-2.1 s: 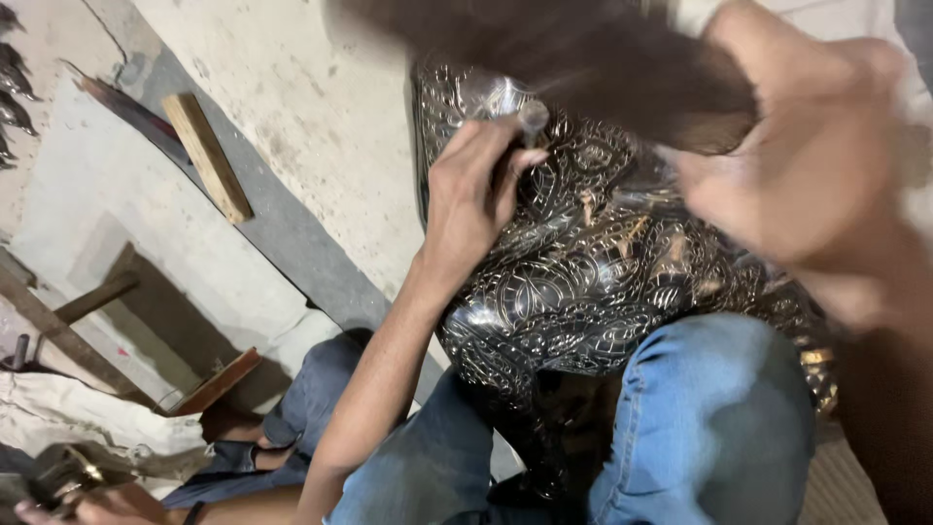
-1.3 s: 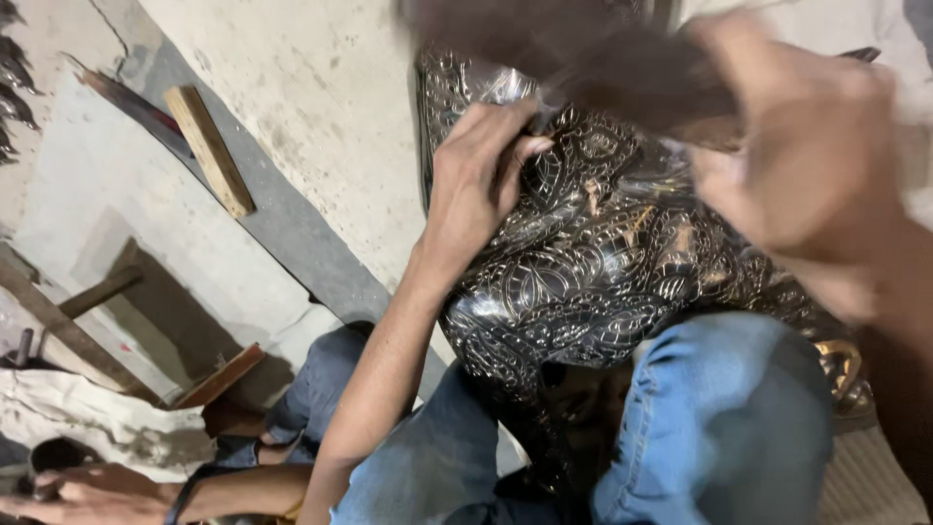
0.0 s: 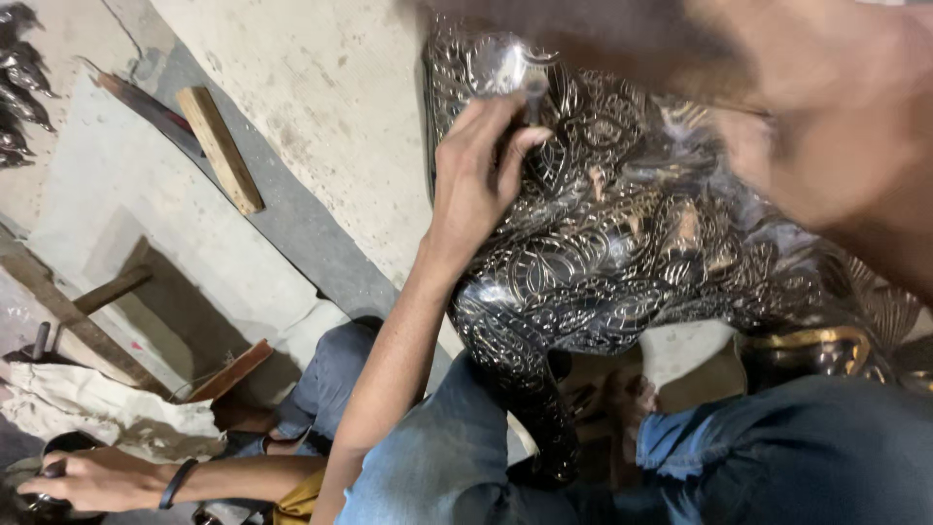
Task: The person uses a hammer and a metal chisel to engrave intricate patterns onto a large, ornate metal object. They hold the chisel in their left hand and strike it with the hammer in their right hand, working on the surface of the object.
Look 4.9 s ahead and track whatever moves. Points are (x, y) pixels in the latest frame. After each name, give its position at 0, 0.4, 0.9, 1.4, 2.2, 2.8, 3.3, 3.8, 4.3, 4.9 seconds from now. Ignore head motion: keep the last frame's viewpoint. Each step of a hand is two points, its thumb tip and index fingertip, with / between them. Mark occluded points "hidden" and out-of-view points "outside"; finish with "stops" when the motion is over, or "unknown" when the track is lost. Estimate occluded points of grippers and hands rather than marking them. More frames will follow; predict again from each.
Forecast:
dark wooden mallet stick: (612, 36) (569, 37) outside outside outside outside outside outside outside outside
small metal chisel: (534, 111) (521, 102) (526, 83) (523, 63) (532, 52) (526, 57) (527, 42) (524, 42) stops
left hand: (536, 134)/(531, 99) (528, 114)/(520, 81) (531, 101)/(522, 67) (532, 84)/(524, 48) (540, 70)/(529, 38) (531, 67)/(525, 34) (535, 67)/(526, 33) (534, 60)/(523, 28) (538, 59)/(523, 23) (526, 67)/(519, 34)
right hand: (691, 78)/(673, 12) (690, 89)/(630, 21) (685, 57)/(605, 15) (664, 44)/outside (689, 25)/outside outside outside outside outside outside

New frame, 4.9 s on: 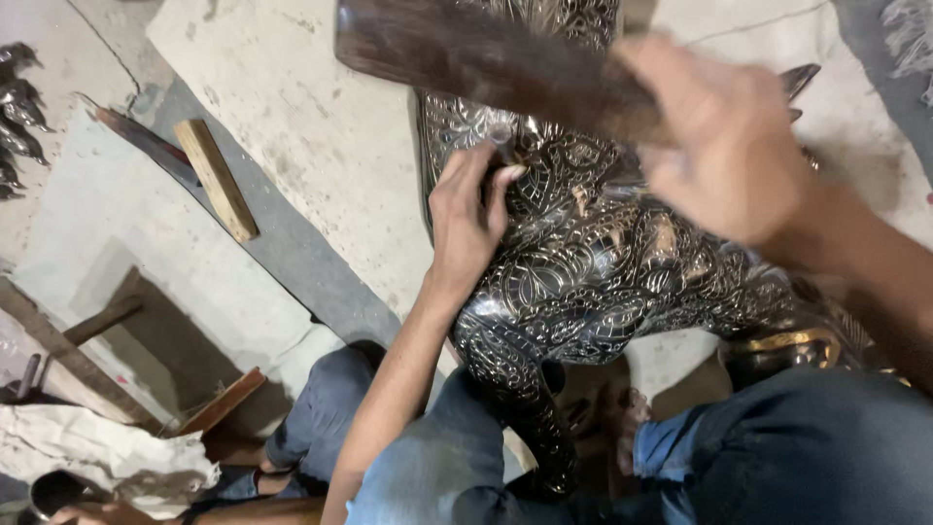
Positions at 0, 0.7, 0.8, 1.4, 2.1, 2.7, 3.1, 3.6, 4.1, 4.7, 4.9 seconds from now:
dark wooden mallet stick: (518, 70) (511, 83) (527, 106) (728, 92) (720, 123) (684, 128) (700, 110) (656, 104) (652, 116) (681, 83) (669, 74)
small metal chisel: (501, 147) (499, 148) (512, 143) (574, 119) (564, 151) (550, 138) (544, 138) (539, 132) (541, 131) (540, 128) (543, 123)
left hand: (509, 168)/(501, 139) (509, 166)/(498, 143) (508, 164)/(499, 140) (572, 156)/(575, 118) (544, 160)/(563, 135) (519, 149)/(540, 130) (502, 143)/(537, 124) (494, 140)/(531, 120) (501, 141)/(530, 123) (497, 137)/(528, 118) (502, 140)/(529, 113)
right hand: (673, 127)/(628, 68) (657, 116)/(612, 43) (668, 122)/(612, 51) (677, 192)/(700, 145) (678, 185)/(701, 180) (656, 170)/(678, 160) (651, 163)/(669, 151) (648, 151)/(660, 133) (641, 139)/(659, 140) stops

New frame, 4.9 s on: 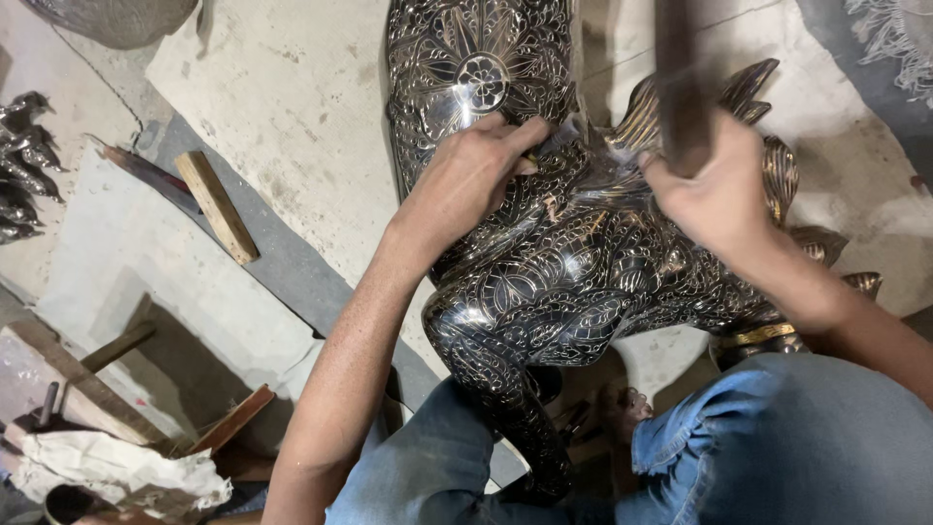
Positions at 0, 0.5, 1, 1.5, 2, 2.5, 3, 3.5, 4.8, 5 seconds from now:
dark wooden mallet stick: (682, 85) (616, 105) (699, 77) (723, 73) (597, 105) (593, 91) (670, 57) (582, 98) (608, 90) (644, 71)
small metal chisel: (555, 140) (553, 139) (550, 135) (552, 132) (541, 136) (544, 134) (547, 135) (541, 137) stops
left hand: (515, 159)/(541, 132) (520, 155)/(544, 129) (521, 152)/(539, 132) (518, 148)/(541, 121) (520, 151)/(540, 123) (510, 157)/(528, 134) (517, 153)/(532, 124) (514, 155)/(526, 130) (494, 162)/(514, 135) (495, 161)/(518, 145)
right hand: (663, 151)/(676, 146) (670, 145)/(671, 125) (652, 131)/(667, 130) (660, 131)/(678, 114) (666, 128)/(662, 108) (664, 137)/(665, 122) (653, 148)/(663, 118) (633, 153)/(649, 116) (624, 126)/(635, 99) (633, 124)/(634, 80)

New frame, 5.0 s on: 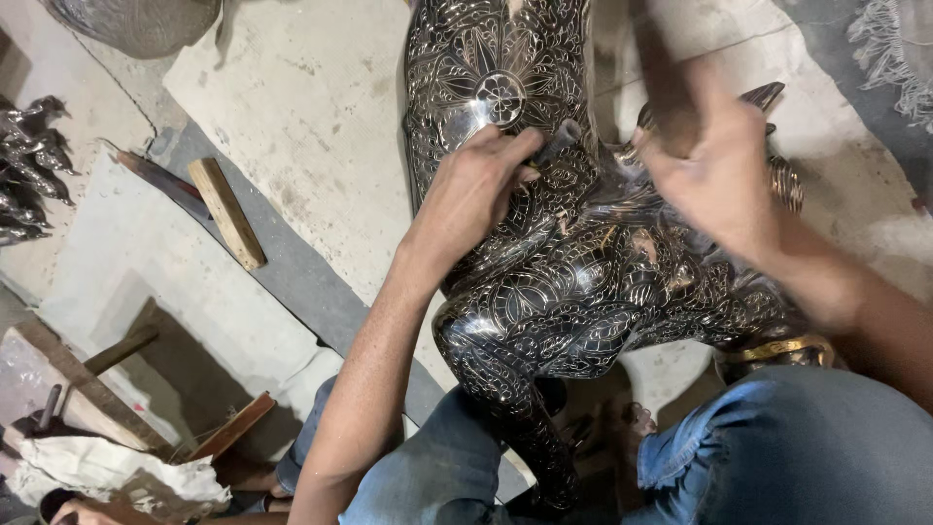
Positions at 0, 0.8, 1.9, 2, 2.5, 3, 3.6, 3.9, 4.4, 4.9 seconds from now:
dark wooden mallet stick: (665, 80) (637, 56) (627, 97) (642, 91) (683, 89) (682, 135) (649, 182) (661, 200) (530, 200) (515, 196)
small metal chisel: (555, 146) (550, 140) (463, 133) (473, 148) (502, 168) (510, 253) (551, 240) (546, 239) (493, 226) (484, 221)
left hand: (515, 165)/(538, 150) (518, 164)/(537, 133) (484, 155)/(473, 148) (492, 168)/(482, 161) (531, 202)/(511, 183) (523, 285)/(513, 266) (547, 262)/(548, 234) (535, 256)/(541, 238) (482, 239)/(488, 223) (470, 229)/(481, 212)
right hand: (652, 130)/(656, 88) (664, 130)/(662, 89) (622, 197)/(633, 144) (625, 195)/(638, 147) (638, 197)/(653, 165) (631, 232)/(645, 209) (635, 264)/(661, 240) (646, 249)/(679, 229) (606, 220)/(606, 217) (570, 219)/(571, 194)

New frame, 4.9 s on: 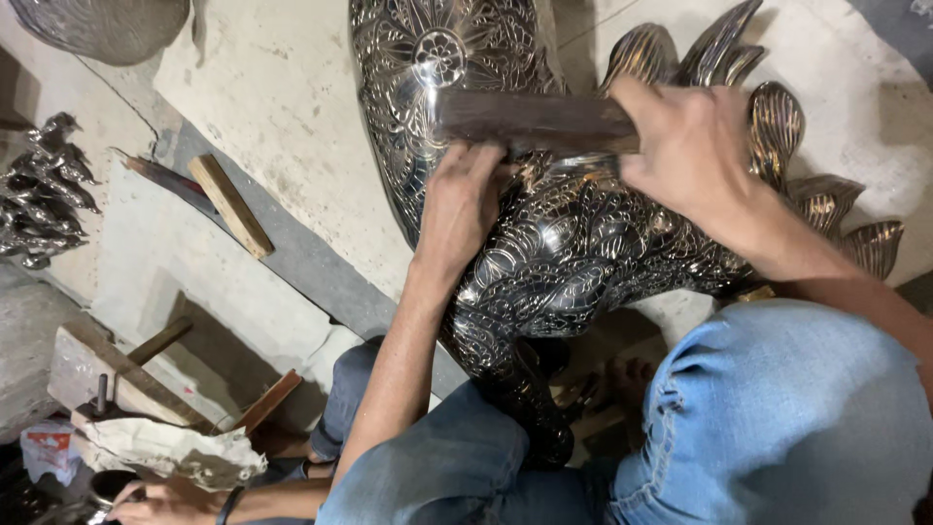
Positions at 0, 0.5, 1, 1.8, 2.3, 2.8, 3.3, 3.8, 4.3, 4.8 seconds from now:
dark wooden mallet stick: (547, 121) (542, 70) (618, 52) (556, 82) (502, 104) (517, 85) (526, 61) (481, 76) (437, 50) (442, 82)
small metal chisel: (512, 156) (490, 135) (489, 131) (475, 129) (461, 136) (469, 131) (413, 105) (431, 112) (422, 109) (419, 116)
left hand: (496, 168)/(507, 144) (472, 157)/(483, 134) (458, 156)/(476, 127) (451, 156)/(463, 127) (436, 150)/(455, 127) (435, 158)/(452, 128) (431, 129)/(421, 97) (435, 132)/(429, 114) (409, 127)/(415, 94) (411, 130)/(418, 95)
right hand: (616, 140)/(616, 108) (595, 110)/(606, 112) (578, 106)/(596, 106) (577, 111)/(592, 126) (565, 118)/(571, 117) (562, 126)/(564, 116) (514, 161)/(530, 134) (542, 93)/(546, 82) (497, 81)/(503, 79) (530, 78)/(521, 69)

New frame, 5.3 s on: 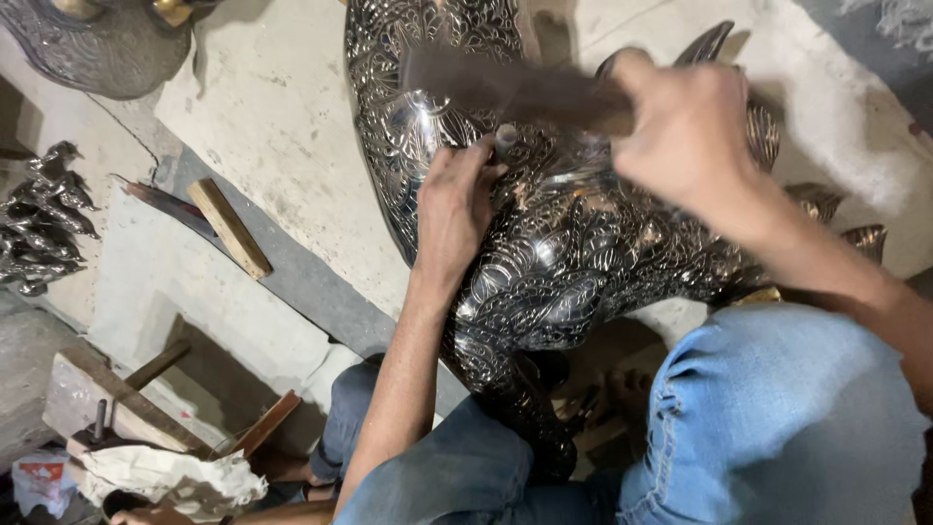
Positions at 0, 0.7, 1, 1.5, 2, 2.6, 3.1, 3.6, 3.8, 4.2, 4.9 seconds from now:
dark wooden mallet stick: (525, 90) (540, 80) (517, 120) (538, 122) (557, 90) (453, 93) (455, 110) (464, 106) (460, 115) (552, 62) (579, 63)
small metal chisel: (501, 146) (502, 148) (495, 157) (500, 155) (466, 142) (459, 144) (457, 144) (457, 146) (459, 145) (463, 135) (472, 139)
left hand: (480, 169)/(495, 141) (480, 172)/(495, 142) (473, 174)/(495, 140) (483, 175)/(492, 149) (478, 157)/(469, 131) (466, 159)/(460, 127) (465, 152)/(458, 122) (460, 150)/(457, 117) (462, 152)/(462, 118) (459, 157)/(462, 119) (460, 162)/(468, 125)
right hand: (618, 111)/(615, 102) (609, 136)/(602, 116) (614, 139)/(602, 121) (639, 136)/(629, 121) (596, 136)/(615, 126) (580, 109)/(557, 86) (541, 106)/(521, 69) (567, 96)/(542, 70) (547, 91)/(520, 45) (578, 107)/(560, 82) (588, 97)/(569, 84)

